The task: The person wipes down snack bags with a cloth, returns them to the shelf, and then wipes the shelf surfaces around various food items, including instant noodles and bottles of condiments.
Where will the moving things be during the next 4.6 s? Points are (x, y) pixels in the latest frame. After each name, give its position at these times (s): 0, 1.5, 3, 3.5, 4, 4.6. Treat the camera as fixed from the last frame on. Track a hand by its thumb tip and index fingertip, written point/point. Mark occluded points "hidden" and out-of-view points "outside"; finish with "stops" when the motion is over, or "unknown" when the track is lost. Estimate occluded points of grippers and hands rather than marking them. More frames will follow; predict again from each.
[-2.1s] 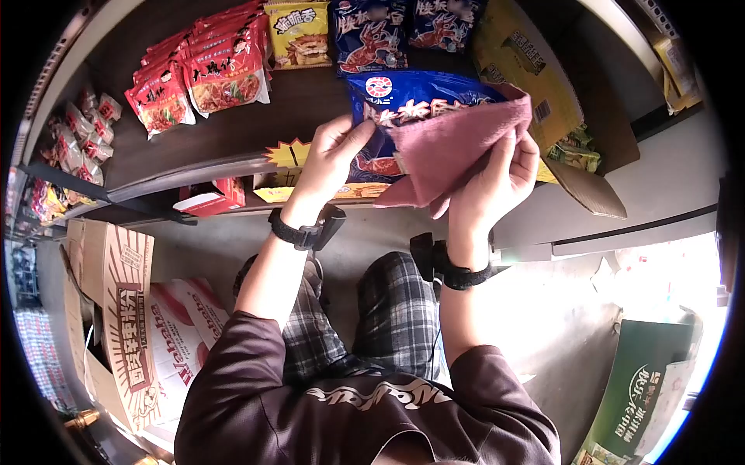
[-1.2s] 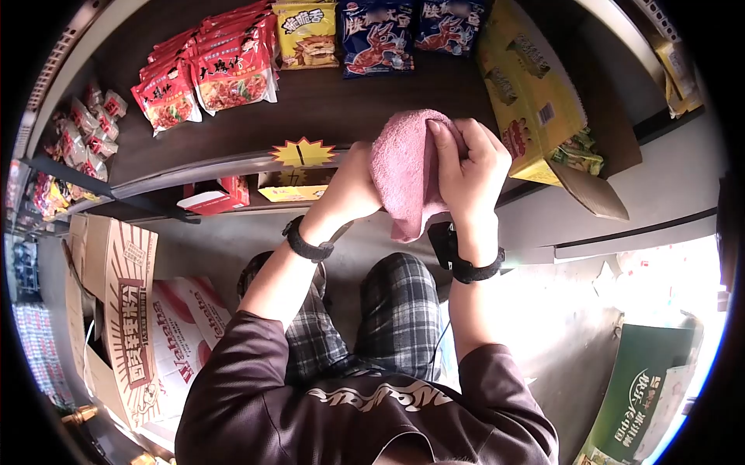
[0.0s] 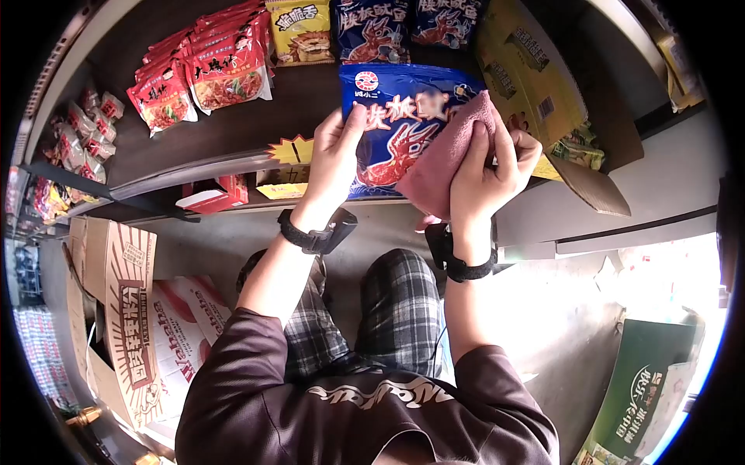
pink cloth: (448, 163) (401, 135) (459, 111) stops
blue squid snack bag: (403, 130) (391, 79) (475, 38) (468, 18) (474, 21) (474, 21)
left hand: (359, 103)/(379, 104) (344, 96)/(358, 83) (422, 50)/(412, 37) (432, 33)/(406, 17) (390, 29)/(363, 11) (378, 38)/(377, 31)
right hand: (476, 123)/(491, 103) (406, 124)/(464, 91) (481, 119)/(482, 105) stops

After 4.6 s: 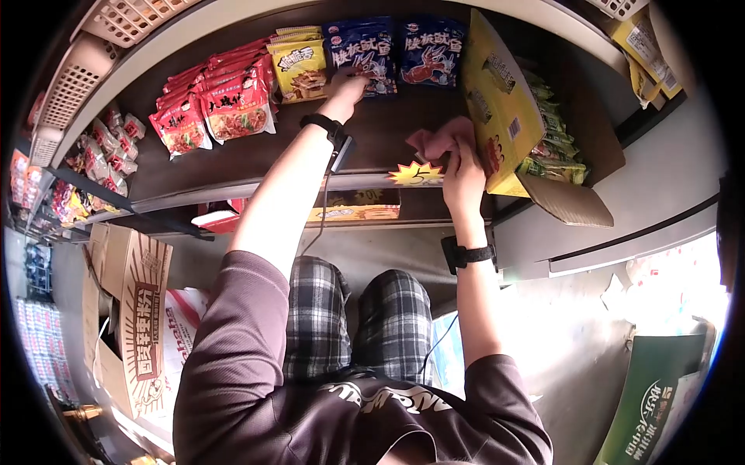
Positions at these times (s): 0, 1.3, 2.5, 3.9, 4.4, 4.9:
pink cloth: (440, 141) (440, 141) (440, 141) (401, 173) (330, 156) (293, 164)
yellow snack bag: (300, 71) (320, 73) (380, 83) (356, 117) (325, 134) (303, 103)
left hand: (366, 75)/(366, 68) (315, 74)/(317, 70) (365, 95)/(367, 89) (361, 159)/(328, 109) (320, 178)/(327, 140) (322, 161)/(318, 129)
right hand: (456, 146)/(458, 133) (455, 148)/(456, 135) (456, 148)/(457, 134) (380, 170)/(403, 117) (325, 155)/(341, 108) (295, 147)/(305, 95)

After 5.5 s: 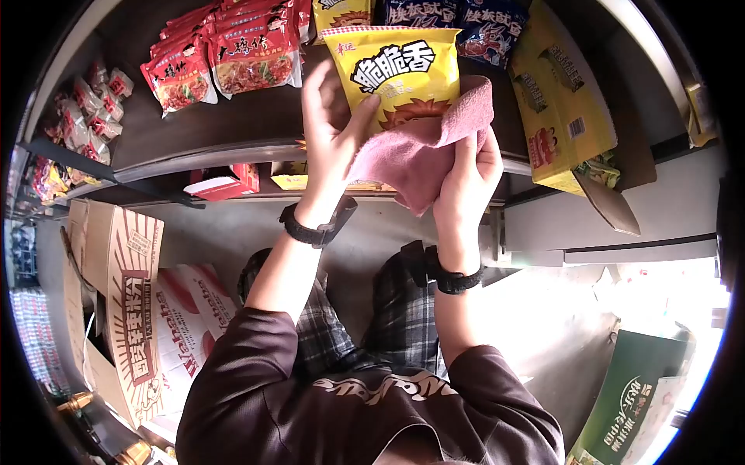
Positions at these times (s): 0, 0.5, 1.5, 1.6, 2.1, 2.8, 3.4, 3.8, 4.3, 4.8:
pink cloth: (421, 151) (387, 144) (371, 160) (374, 166) (368, 171) (401, 189) (432, 170) (416, 167) (416, 144) (385, 132)
yellow snack bag: (398, 91) (376, 71) (361, 92) (365, 101) (343, 119) (413, 111) (394, 116) (411, 111) (359, 93) (351, 28)
left hand: (369, 91)/(335, 53) (398, 137)/(386, 54) (396, 124)/(366, 77) (395, 125)/(367, 77) (282, 119)/(327, 94) (410, 129)/(401, 69) (393, 118)/(350, 58) (385, 132)/(380, 83) (334, 108)/(314, 71) (323, 30)/(327, 8)
right hand: (466, 121)/(454, 106) (420, 137)/(396, 88) (368, 148)/(387, 70) (376, 141)/(395, 75) (371, 187)/(371, 123) (422, 144)/(424, 111) (451, 141)/(458, 110) (442, 130)/(471, 104) (447, 129)/(447, 111) (395, 107)/(403, 90)

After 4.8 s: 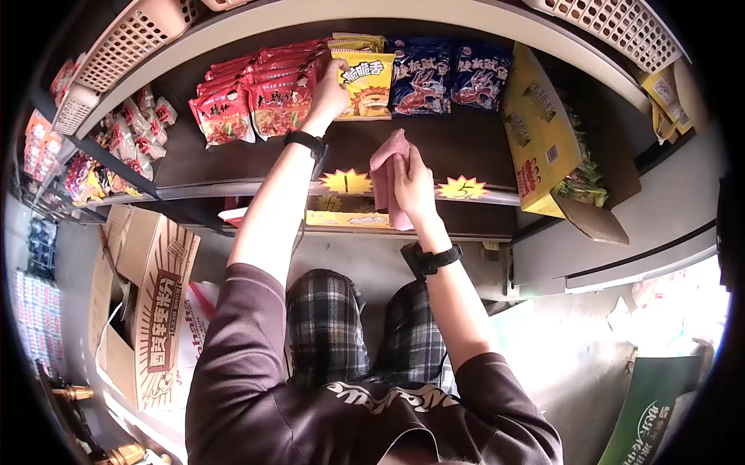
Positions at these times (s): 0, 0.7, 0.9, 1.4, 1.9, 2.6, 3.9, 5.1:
pink cloth: (389, 172) (388, 173) (388, 173) (387, 175) (385, 174) (383, 176) (349, 144) (331, 152)
left hand: (341, 87)/(344, 68) (362, 87)/(356, 69) (381, 106)/(381, 81) (377, 100)/(377, 80) (354, 133)/(348, 112) (367, 99)/(360, 87) (302, 119)/(313, 123) (302, 161)/(313, 143)
right hand: (396, 151)/(404, 138) (396, 158)/(400, 153) unknown

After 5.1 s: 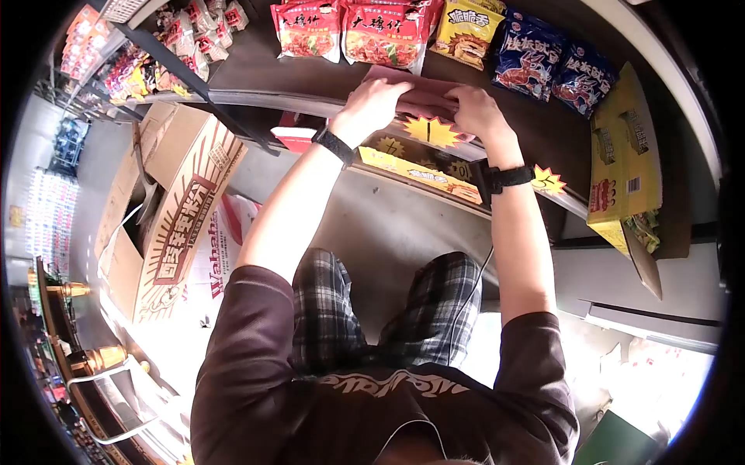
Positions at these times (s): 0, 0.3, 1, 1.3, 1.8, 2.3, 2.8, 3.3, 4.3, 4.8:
pink cloth: (424, 96) (408, 91) (323, 72) (287, 74) (284, 77) (341, 80) (351, 82) (340, 86) (361, 82) (391, 90)
left hand: (390, 95)/(406, 81) (392, 103)/(397, 95) (316, 85)/(318, 72) (285, 83)/(280, 72) (280, 90)/(281, 80) (340, 97)/(346, 84) (337, 94)/(341, 81) (319, 87)/(321, 73) (349, 94)/(357, 80) (372, 97)/(385, 91)
right hand: (458, 106)/(445, 92) (441, 87)/(432, 81) (331, 87)/(329, 87) (295, 91)/(297, 93) (297, 92)/(297, 93) (358, 92)/(360, 79) (370, 89)/(369, 75) (362, 94)/(359, 81) (378, 95)/(382, 95) (412, 86)/(411, 80)

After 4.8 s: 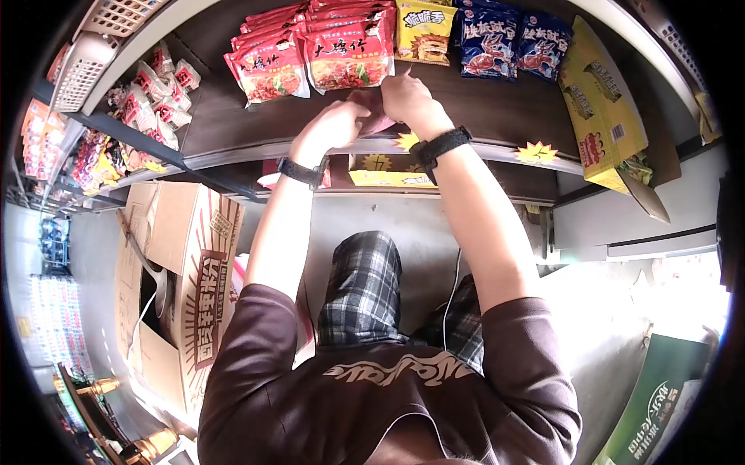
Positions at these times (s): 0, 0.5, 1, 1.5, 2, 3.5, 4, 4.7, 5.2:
pink cloth: (372, 110) (427, 105) (457, 92) (462, 92) (460, 112) (338, 121) (294, 123) (315, 121) (177, 96)
left hand: (356, 123)/(366, 113) (410, 109)/(408, 105) (454, 101)/(423, 114) (452, 103)/(433, 111) (443, 103)/(432, 109) (302, 127)/(316, 117) (273, 127)/(277, 122) (279, 133)/(291, 122) (137, 159)/(141, 113)
right hand: (392, 102)/(389, 96) (457, 100)/(449, 91) (465, 104)/(460, 85) (463, 102)/(454, 79) (486, 119)/(482, 112) (363, 116)/(365, 117) (311, 137)/(304, 124) (345, 128)/(332, 118) (260, 98)/(232, 66)

